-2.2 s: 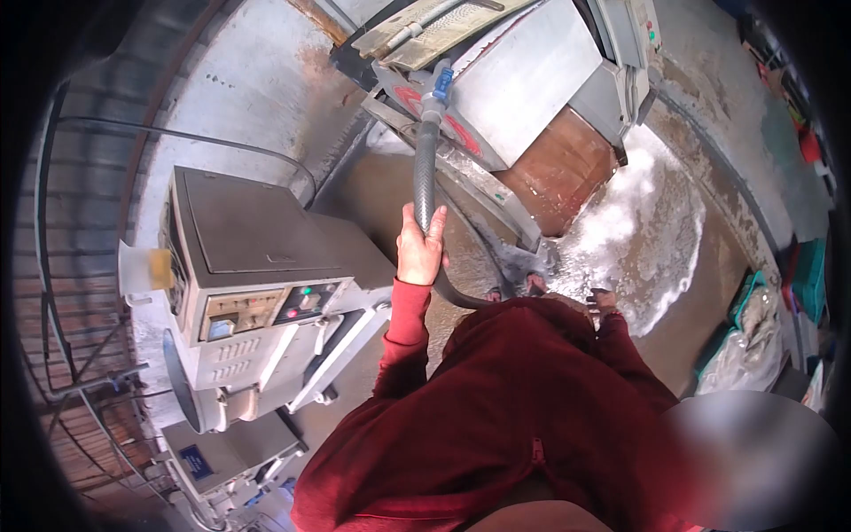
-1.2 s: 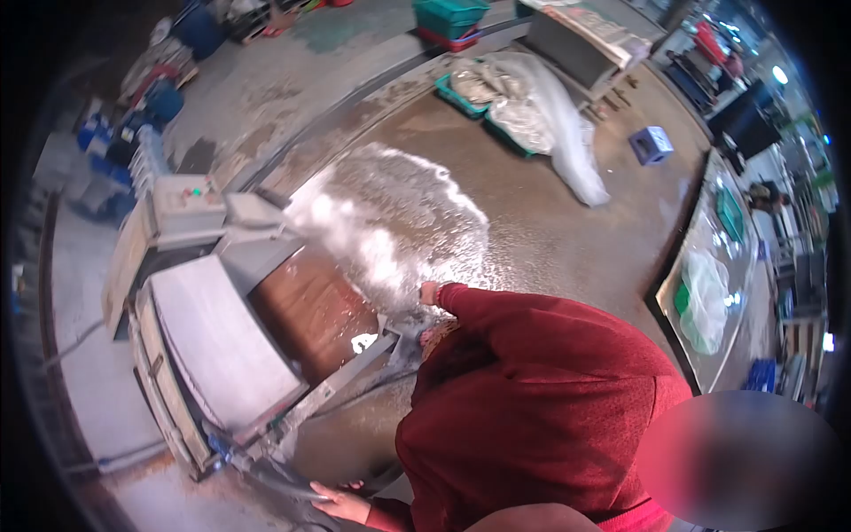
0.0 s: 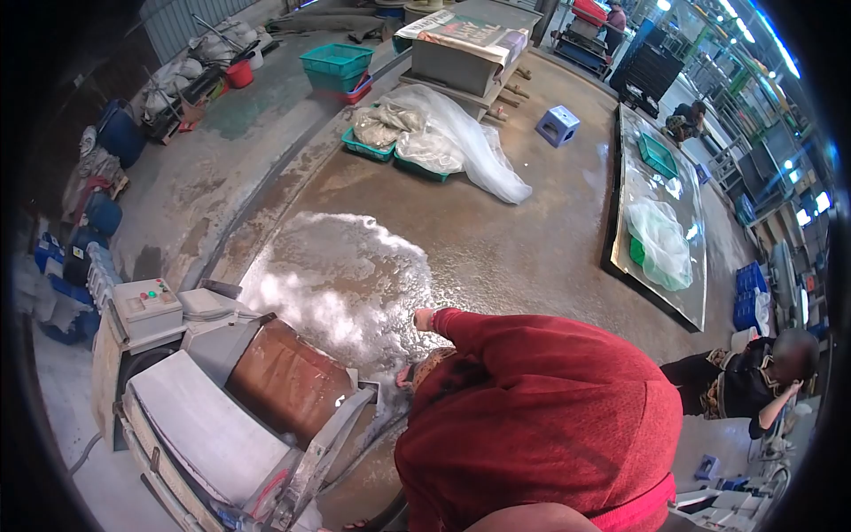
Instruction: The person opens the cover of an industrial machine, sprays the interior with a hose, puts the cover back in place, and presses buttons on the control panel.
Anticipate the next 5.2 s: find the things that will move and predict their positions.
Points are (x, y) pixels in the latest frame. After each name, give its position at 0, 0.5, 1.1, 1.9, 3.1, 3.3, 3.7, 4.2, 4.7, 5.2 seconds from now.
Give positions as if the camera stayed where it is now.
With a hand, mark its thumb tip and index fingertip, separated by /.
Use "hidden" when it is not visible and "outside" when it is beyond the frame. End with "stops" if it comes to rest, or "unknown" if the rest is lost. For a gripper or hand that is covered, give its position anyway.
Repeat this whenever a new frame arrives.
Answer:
gray hose with blue valve: (253, 523) (256, 525) outside outside stops
right hand: (416, 325)/(418, 325) (414, 323)/(416, 323) (411, 327)/(412, 326) (371, 346)/(369, 348) (368, 354)/(368, 355) (369, 351)/(371, 350) (375, 348)/(377, 348) stops

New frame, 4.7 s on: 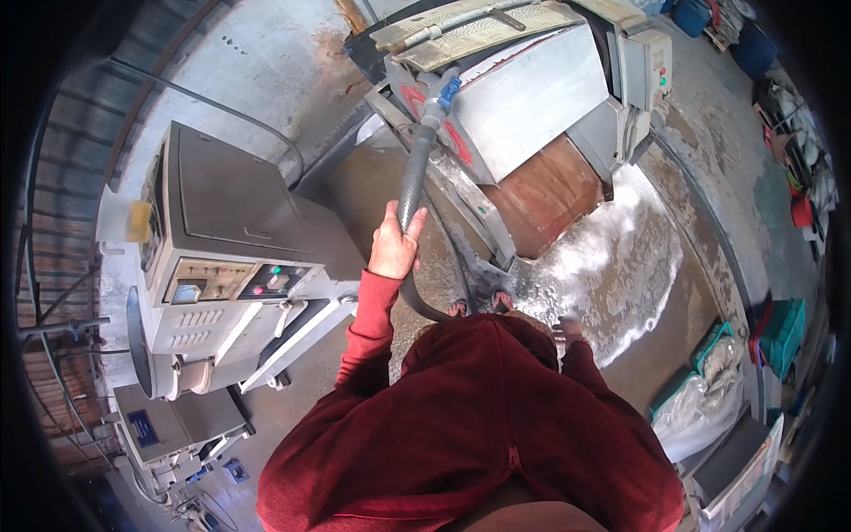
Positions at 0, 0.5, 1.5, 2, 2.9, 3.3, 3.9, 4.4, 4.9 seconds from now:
right hand: (560, 319)/(557, 317) (561, 319)/(559, 319) (558, 317)/(557, 315) (558, 319)/(556, 319) (561, 322)/(558, 320) (560, 318)/(556, 316) (560, 317)/(558, 317) (559, 314)/(556, 315) (558, 302)/(556, 302)

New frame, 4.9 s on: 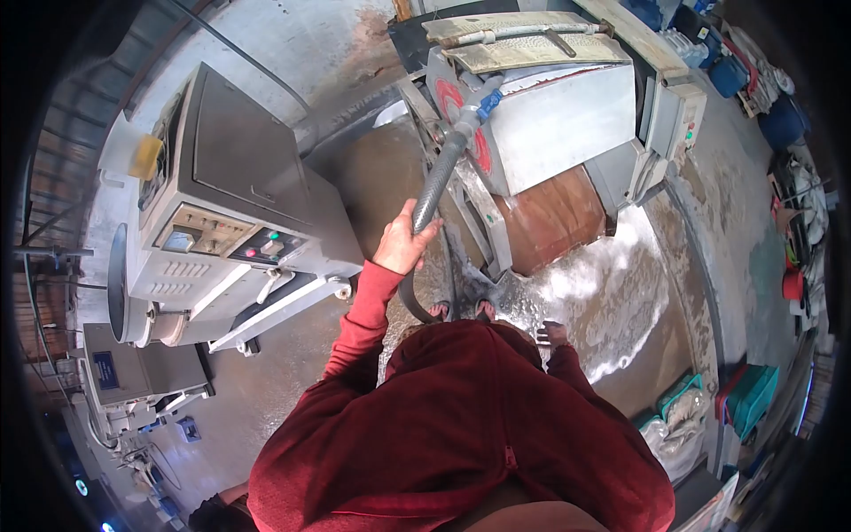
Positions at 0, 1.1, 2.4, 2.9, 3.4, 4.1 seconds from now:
gray hose with blue valve: (436, 186) (420, 202) (435, 192) (443, 196) (466, 205) (451, 207)
left hand: (440, 224)/(426, 217) (425, 240)/(419, 232) (431, 242)/(429, 232) (438, 245)/(434, 239) (456, 253)/(452, 245) (446, 254)/(441, 250)

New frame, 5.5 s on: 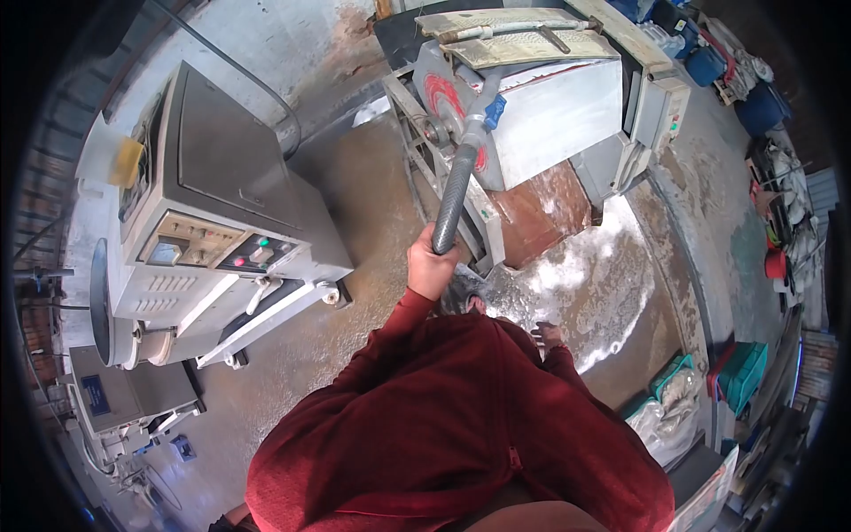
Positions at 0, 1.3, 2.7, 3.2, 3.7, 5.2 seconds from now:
gray hose with blue valve: (453, 198) (480, 191) (451, 195) (452, 196) (453, 199) (459, 203)
left hand: (455, 247)/(450, 242) (480, 238)/(472, 233) (458, 240)/(450, 238) (460, 244)/(454, 242) (462, 245)/(453, 241) (470, 251)/(461, 248)

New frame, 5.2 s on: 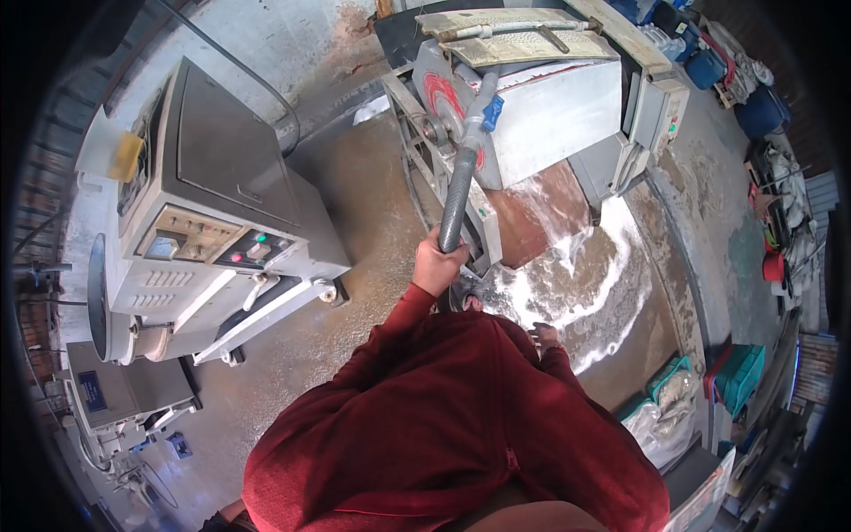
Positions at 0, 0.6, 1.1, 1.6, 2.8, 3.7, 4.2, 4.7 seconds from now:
gray hose with blue valve: (456, 199) (456, 199) (455, 199) (457, 196) (497, 160) (469, 180) (475, 166) (481, 204)
left hand: (467, 247)/(458, 244) (465, 247)/(457, 243) (465, 247)/(456, 242) (466, 246)/(459, 242) (491, 208)/(490, 202) (475, 223)/(470, 217) (460, 214)/(456, 202) (448, 252)/(441, 243)
right hand: (536, 325)/(532, 323) (536, 323)/(534, 321) (537, 324)/(535, 322) (538, 325)/(535, 324) (540, 335)/(539, 333) (543, 316)/(542, 316) (546, 272)/(541, 268) (493, 98)/(493, 105)

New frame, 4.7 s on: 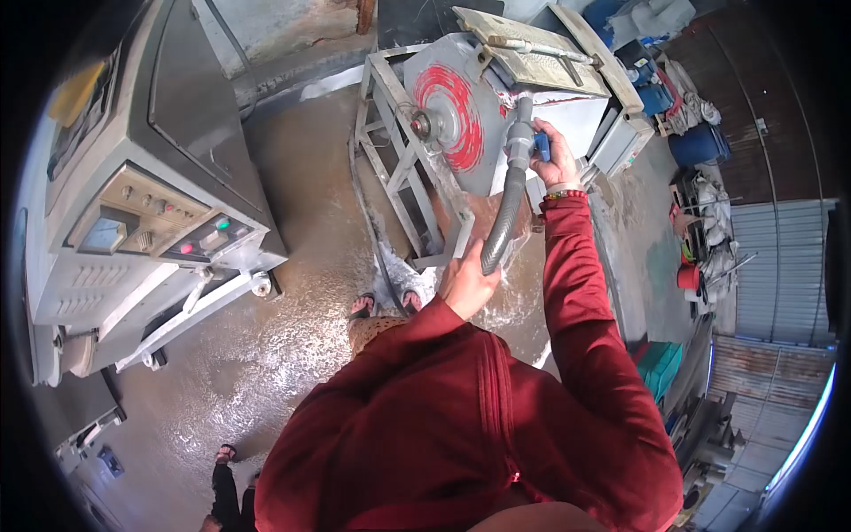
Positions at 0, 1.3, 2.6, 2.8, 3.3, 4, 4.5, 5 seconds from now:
gray hose with blue valve: (507, 217) (537, 228) (495, 260) (420, 225) (374, 170) (382, 257) (382, 257) hidden
left hand: (497, 266)/(487, 256) (529, 274)/(523, 268) (499, 307)/(487, 295) (443, 271)/(432, 262) (372, 131)/(369, 132) (404, 189)/(400, 190) (521, 75)/(501, 84) (509, 64)/(497, 74)
right hand: (541, 121)/(531, 124) (572, 152)/(570, 140) (514, 153)/(513, 146) (487, 129)/(481, 111) (500, 331)/(498, 326) (498, 471)/(494, 471) (604, 372)/(607, 364) (648, 139)/(639, 122)

